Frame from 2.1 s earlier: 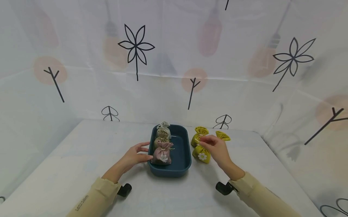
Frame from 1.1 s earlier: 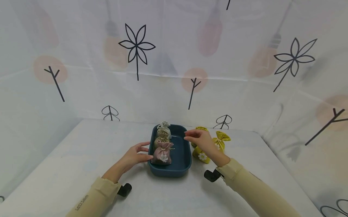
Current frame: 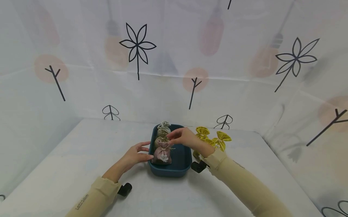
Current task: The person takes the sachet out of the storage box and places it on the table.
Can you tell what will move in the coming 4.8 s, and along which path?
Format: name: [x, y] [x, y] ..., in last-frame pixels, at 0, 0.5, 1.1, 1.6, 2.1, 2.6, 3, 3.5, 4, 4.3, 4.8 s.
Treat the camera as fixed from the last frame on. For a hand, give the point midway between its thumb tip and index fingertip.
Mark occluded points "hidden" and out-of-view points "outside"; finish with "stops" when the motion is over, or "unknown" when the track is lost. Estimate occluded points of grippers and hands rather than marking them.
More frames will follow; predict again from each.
pink sachet: [162, 154] [162, 154] [163, 153] [164, 148] [167, 146] [171, 150] [180, 155] [194, 162] [206, 165] [211, 167] [222, 166]
right hand: [173, 141] [169, 145] [169, 142] [172, 136] [176, 133] [182, 138] [192, 143] [208, 149] [220, 154] [224, 156] [234, 154]

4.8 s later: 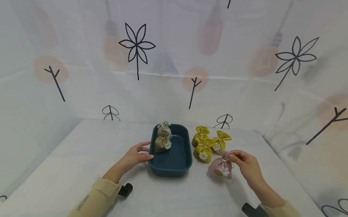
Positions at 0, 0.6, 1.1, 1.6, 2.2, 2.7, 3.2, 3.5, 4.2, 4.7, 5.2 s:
pink sachet: [222, 166] [220, 159] [219, 154] [220, 154] stops
right hand: [234, 154] [235, 147] [234, 143] [234, 142] [236, 141] [229, 141] [220, 140] [214, 138] [201, 137] [194, 133] [186, 129]

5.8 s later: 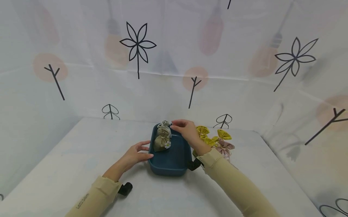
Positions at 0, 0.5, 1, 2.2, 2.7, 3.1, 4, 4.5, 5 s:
olive-beige sachet: [163, 141] [163, 141] [162, 142] [164, 138] [166, 140] [170, 143] [189, 152] [200, 157] [206, 162]
right hand: [176, 125] [169, 128] [167, 133] [171, 127] [174, 128] [178, 131] [200, 139] [212, 146] [217, 152]

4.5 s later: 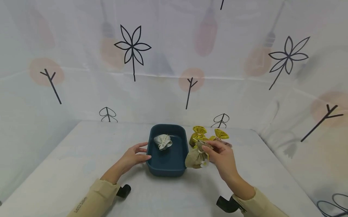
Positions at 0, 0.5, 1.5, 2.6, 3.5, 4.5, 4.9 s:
olive-beige sachet: [197, 157] [203, 161] [202, 163] [194, 166] stops
right hand: [209, 145] [214, 151] [213, 154] [210, 146] [190, 142] [174, 132] [170, 135]

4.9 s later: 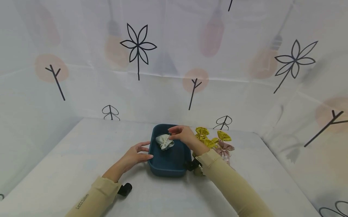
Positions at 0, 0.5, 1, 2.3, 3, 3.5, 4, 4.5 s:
pale gray-green sachet: [165, 142] [165, 142] [164, 142] [167, 139] [169, 139] [175, 145] [186, 154] [197, 162]
right hand: [173, 135] [172, 142] [172, 144] [175, 131] [178, 130] [185, 135] [198, 144] [208, 152]

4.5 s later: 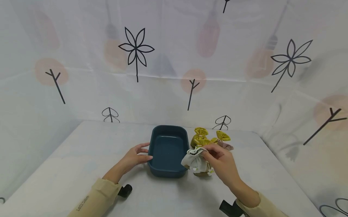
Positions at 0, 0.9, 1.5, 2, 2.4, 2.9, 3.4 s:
pale gray-green sachet: [195, 161] [214, 171] [224, 175] [225, 172] [226, 167] [224, 166] hidden
right hand: [207, 152] [227, 162] [238, 166] [239, 162] [238, 158] [236, 155] unknown

